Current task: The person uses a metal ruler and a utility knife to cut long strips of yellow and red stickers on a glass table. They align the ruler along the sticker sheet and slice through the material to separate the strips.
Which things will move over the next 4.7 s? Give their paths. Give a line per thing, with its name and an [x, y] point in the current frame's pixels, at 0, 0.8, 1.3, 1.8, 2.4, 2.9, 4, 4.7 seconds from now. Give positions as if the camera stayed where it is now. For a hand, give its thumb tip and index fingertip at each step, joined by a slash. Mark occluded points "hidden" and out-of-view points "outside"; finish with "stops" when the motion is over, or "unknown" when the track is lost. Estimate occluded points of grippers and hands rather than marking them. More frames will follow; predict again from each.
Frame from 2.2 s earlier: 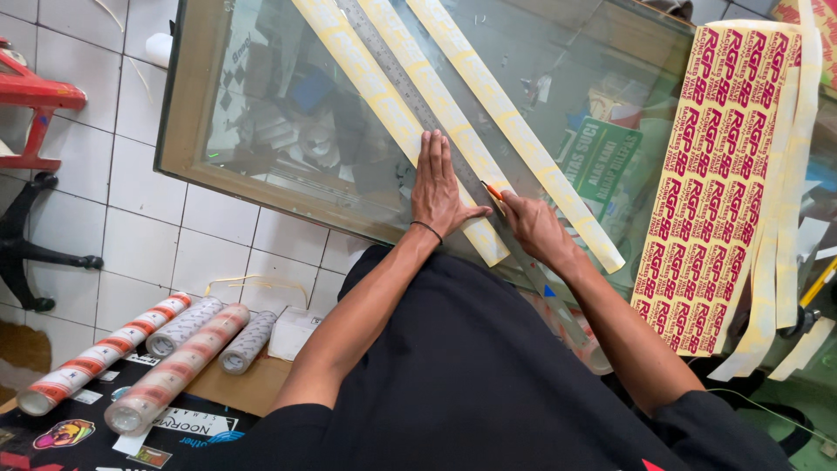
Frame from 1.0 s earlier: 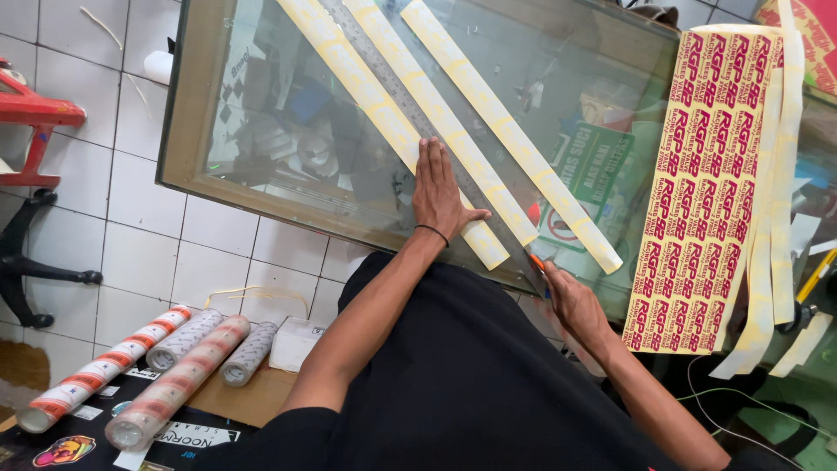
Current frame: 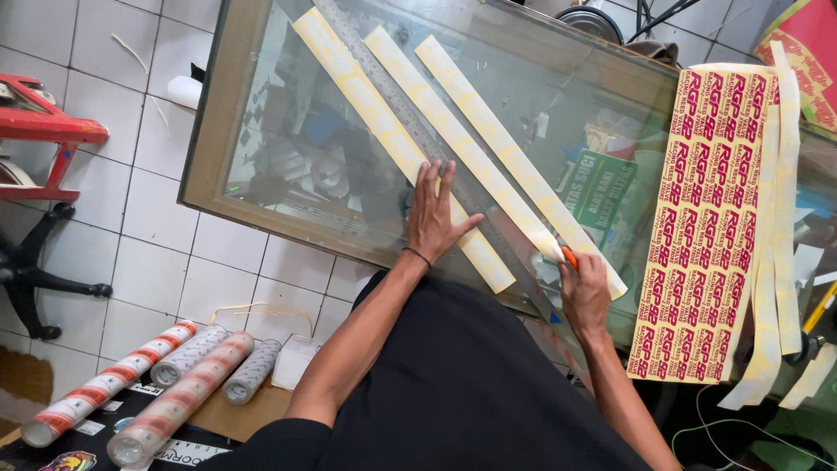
long metal ruler: [451, 177] [432, 153] [412, 157] [400, 148] stops
orange utility knife: [569, 256] [520, 263] [514, 281] [510, 271] stops
pale yellow sticker strip: [403, 149] [408, 161] [405, 169] [397, 160] stops
pale yellow sticker strip: [466, 147] [525, 196] stops
left hand: [484, 216]/[453, 162] [455, 214]/[416, 161] [377, 105]/[342, 71] [369, 95]/[330, 54] [369, 94]/[330, 53] [369, 94]/[330, 52] [391, 136]/[330, 52] [392, 137]/[330, 52]
right hand: [560, 267]/[568, 258] [517, 296]/[528, 268] [514, 302]/[519, 278] [506, 291]/[510, 266] stops

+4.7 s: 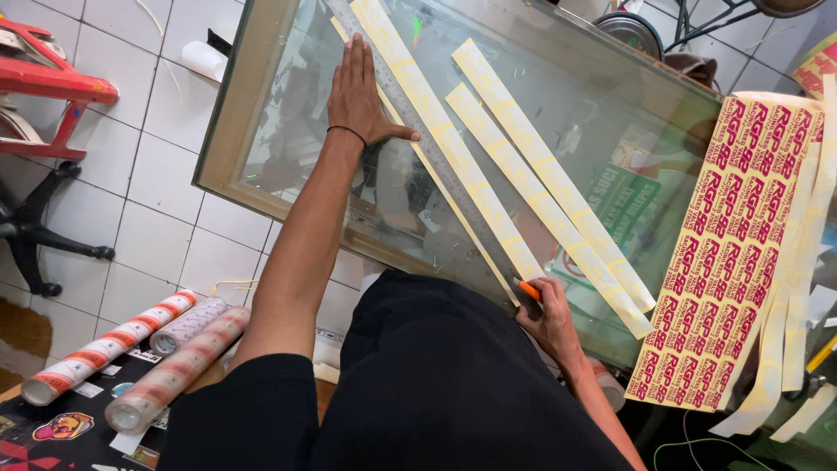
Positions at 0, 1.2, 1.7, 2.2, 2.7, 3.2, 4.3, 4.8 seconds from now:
long metal ruler: [432, 152] [420, 144] [423, 151] [428, 147] [425, 148] [421, 133] [422, 131] [418, 127]
orange utility knife: [528, 289] [354, 11] [395, 81] [458, 177] [456, 176] [442, 145] [428, 116] [429, 124]
pale yellow sticker strip: [422, 160] [425, 165] [422, 164] [423, 161] [422, 161] [413, 144] [408, 132] [406, 130]
left hand: [421, 139]/[366, 45] [420, 140]/[363, 41] [409, 122]/[365, 44] [419, 134]/[367, 43] [443, 182]/[415, 131] [441, 182]/[398, 106] [479, 215]/[429, 142] [471, 221]/[432, 143]
right hand: [523, 306]/[526, 285] [367, 32]/[366, 31] [402, 124]/[400, 85] [462, 200]/[463, 182] [464, 196]/[462, 178] [452, 165]/[447, 152] [442, 129]/[443, 133] [439, 140]/[434, 131]

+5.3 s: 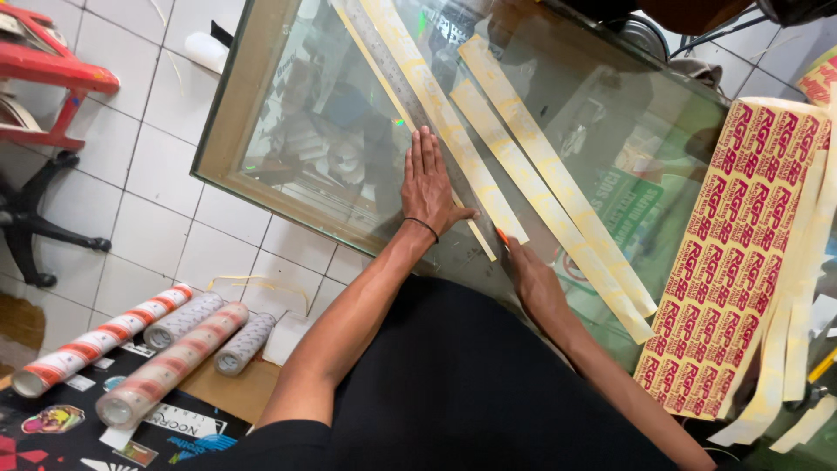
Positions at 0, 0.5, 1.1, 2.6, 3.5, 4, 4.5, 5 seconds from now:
long metal ruler: [432, 133] [422, 125] [412, 110] [434, 142] [416, 26] stops
orange utility knife: [504, 237] [528, 278] [519, 256] [512, 239] [544, 256] [550, 285] [552, 288] [556, 263]
pale yellow sticker strip: [409, 127] [402, 111] [407, 123] [387, 132] [477, 182] [480, 193] [473, 198] [495, 181]
pale yellow sticker strip: [441, 111] [441, 111] [444, 103] [437, 102] [467, 118] [472, 144] [468, 171] [485, 147]
left hand: [474, 219]/[435, 138] [479, 216]/[434, 135] [478, 217]/[454, 133] [433, 238]/[407, 187] [518, 280]/[494, 218] [486, 202]/[453, 170] [451, 163]/[451, 171] [471, 149]/[476, 143]
right hand: [512, 260]/[509, 238] [532, 305]/[532, 279] [501, 273]/[523, 248] [499, 246]/[518, 230] [525, 257]/[530, 278] [531, 293]/[548, 312] [523, 304]/[529, 293] [542, 273]/[542, 264]

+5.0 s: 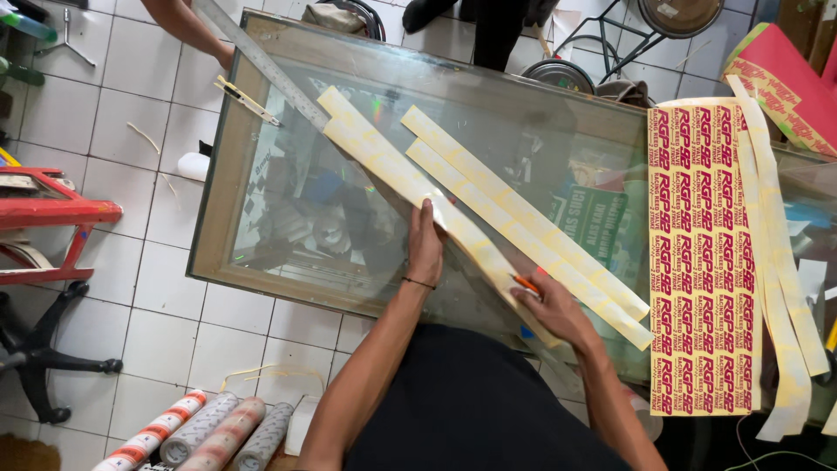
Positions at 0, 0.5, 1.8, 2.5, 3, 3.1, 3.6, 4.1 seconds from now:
long metal ruler: [392, 203] [396, 198] [396, 197] [399, 197] [424, 197] [429, 200] [320, 70] [320, 70]
orange utility knife: [527, 284] [572, 254] [818, 298] [685, 317] [597, 331] [556, 338] [572, 291] [573, 340]
pale yellow sticker strip: [445, 222] [464, 198] [743, 229] [749, 259] stops
pale yellow sticker strip: [425, 196] [488, 208] [748, 217] hidden hidden hidden hidden hidden
pale yellow sticker strip: [527, 245] [533, 241] [713, 213] hidden hidden hidden hidden hidden
pale yellow sticker strip: [524, 213] [527, 216] [717, 199] hidden hidden hidden hidden hidden
red and yellow sticker sheet: [702, 262] [702, 262] [702, 262] [709, 263] [608, 235] [555, 229] [438, 248] [440, 243]
left hand: [423, 200]/[429, 194] [435, 234]/[409, 207] [437, 241]/[417, 212] [444, 246]/[421, 214] [482, 278]/[470, 239] [481, 272]/[473, 243] [408, 245]/[406, 255] [398, 238]/[319, 212]
right hand: [516, 296]/[515, 287] [560, 286]/[577, 254] [779, 312]/[808, 280] [651, 321]/[706, 291] [590, 312]/[617, 292] [539, 324]/[563, 296] [560, 305]/[570, 289] [572, 353]/[575, 343]

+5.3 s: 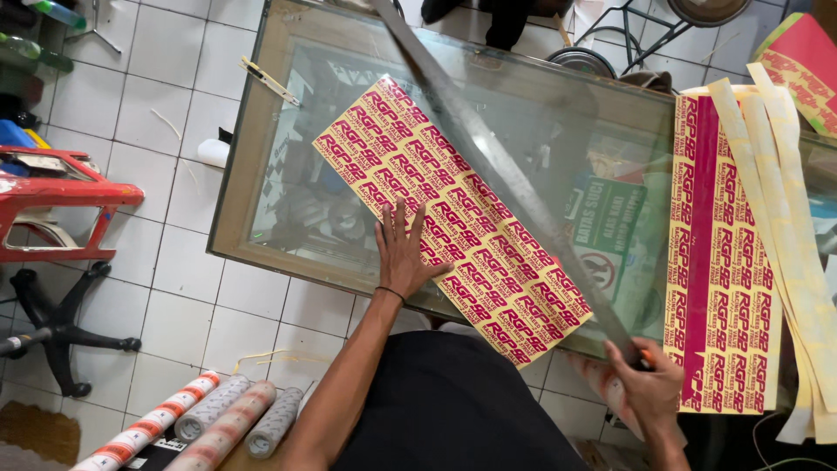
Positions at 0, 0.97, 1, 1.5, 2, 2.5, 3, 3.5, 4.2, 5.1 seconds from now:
long metal ruler: [504, 167] [475, 200] [474, 201] [470, 199] [469, 197] [470, 194] [470, 192] [469, 190] [431, 170] [440, 181]
orange utility knife: [646, 356] [605, 332] [607, 332] [602, 334] [604, 331] [604, 327] [604, 324] [607, 325] [407, 93] [399, 117]
red and yellow sticker sheet: [451, 222] [456, 213] [455, 212] [455, 209] [454, 209] [454, 206] [454, 205] [454, 205] [438, 214] [437, 215]
left hand: [457, 265]/[423, 205] [430, 152]/[388, 114] [430, 152]/[388, 115] [426, 155]/[383, 111] [426, 154]/[382, 109] [440, 168]/[384, 111] [443, 177]/[384, 111] [444, 178]/[384, 111] [439, 176]/[386, 112] [434, 175]/[385, 113]
right hand: [609, 352]/[620, 346] [584, 334]/[601, 319] [586, 334]/[603, 315] [590, 341]/[603, 323] [591, 335]/[602, 322] [590, 330]/[601, 319] [594, 328]/[601, 315] [594, 329]/[601, 316] [412, 107]/[408, 98] [411, 133]/[409, 128]

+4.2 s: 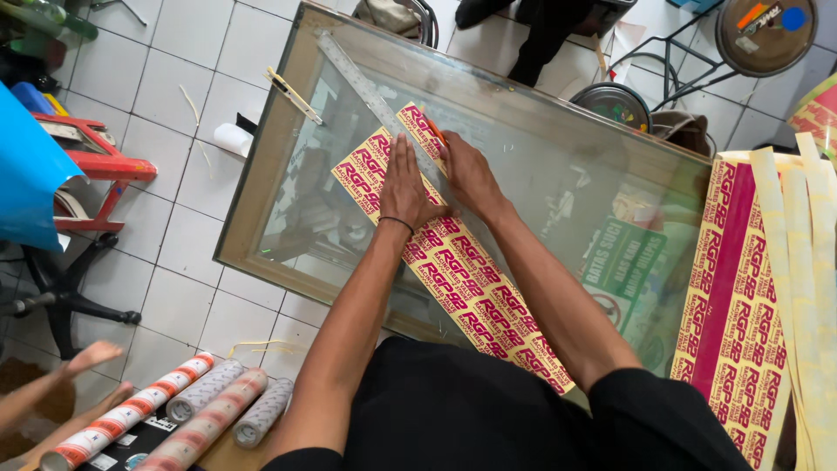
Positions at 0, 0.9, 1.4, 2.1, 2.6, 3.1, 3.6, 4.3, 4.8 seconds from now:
long metal ruler: [451, 209] [460, 223] [473, 227] [482, 239] [477, 216] [485, 211] [488, 213] stops
orange utility knife: [437, 132] [425, 150] [507, 251] [506, 250] [503, 229] [486, 181] [486, 180] [484, 185] [535, 269]
red and yellow sticker sheet: [454, 255] [452, 255] [453, 252] [462, 255] [454, 232] [437, 190] stops
left hand: [459, 215]/[412, 144] [454, 212]/[411, 143] [461, 215]/[410, 143] [461, 215]/[451, 183] [505, 249]/[462, 189] [483, 212]/[462, 182] [523, 273]/[481, 203] stops
right hand: [440, 148]/[437, 136] [435, 168]/[434, 161] [513, 270]/[510, 253] [514, 272]/[511, 257] [509, 252]/[503, 238] [496, 198]/[491, 202] [495, 195]/[492, 201] [493, 202]/[490, 197] [540, 292]/[536, 273]

